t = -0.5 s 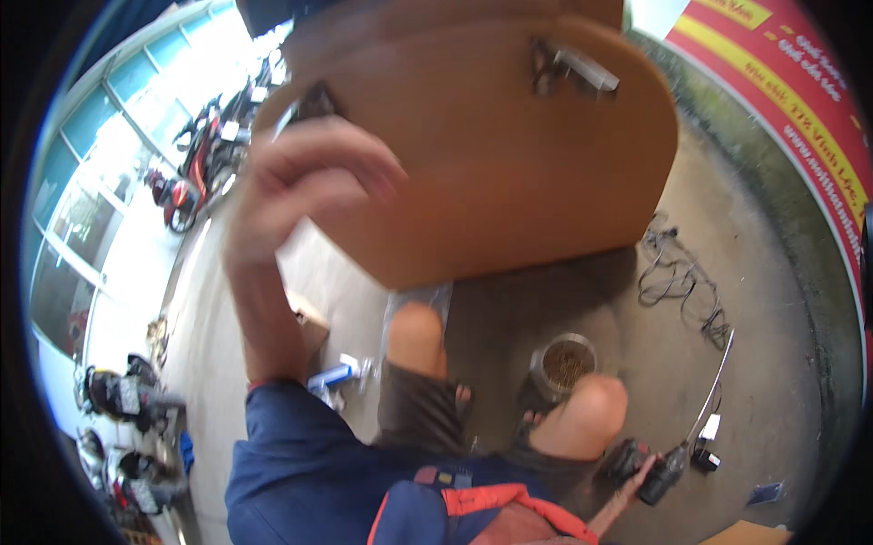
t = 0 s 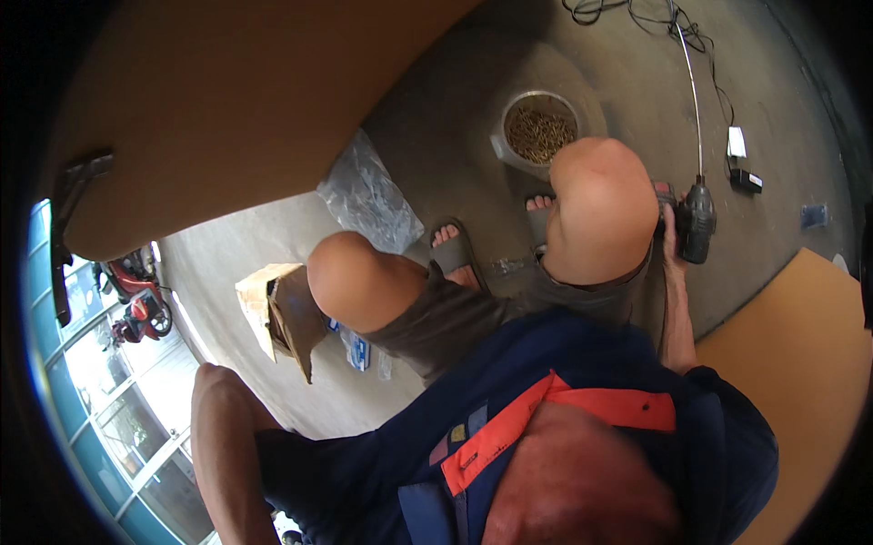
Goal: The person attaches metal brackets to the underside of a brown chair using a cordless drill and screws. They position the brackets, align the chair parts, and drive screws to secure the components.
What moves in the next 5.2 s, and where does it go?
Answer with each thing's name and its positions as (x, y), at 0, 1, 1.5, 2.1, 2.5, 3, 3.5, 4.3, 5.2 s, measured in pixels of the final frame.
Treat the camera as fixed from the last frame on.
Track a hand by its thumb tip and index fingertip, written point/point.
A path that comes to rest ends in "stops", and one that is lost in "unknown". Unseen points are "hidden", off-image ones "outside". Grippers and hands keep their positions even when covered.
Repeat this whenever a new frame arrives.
small clear plastic hardware packet: hidden hidden hidden hidden hidden (380, 268) (412, 222) (423, 227) (454, 204)
left hand: (121, 432)/(116, 421) (316, 324)/(323, 263) (330, 200)/(352, 206) (411, 276)/(410, 278) (386, 307)/(382, 308) (380, 265)/(376, 268) (416, 227)/(406, 219) (413, 220)/(420, 220) (448, 207)/(451, 199)
right hand: (670, 207)/(682, 197) (538, 155)/(549, 149) (500, 317)/(509, 274) (459, 201)/(446, 192) (451, 258)/(459, 253) (410, 250)/(413, 250) (414, 215)/(418, 220) (420, 215)/(426, 221) (451, 191)/(463, 200)

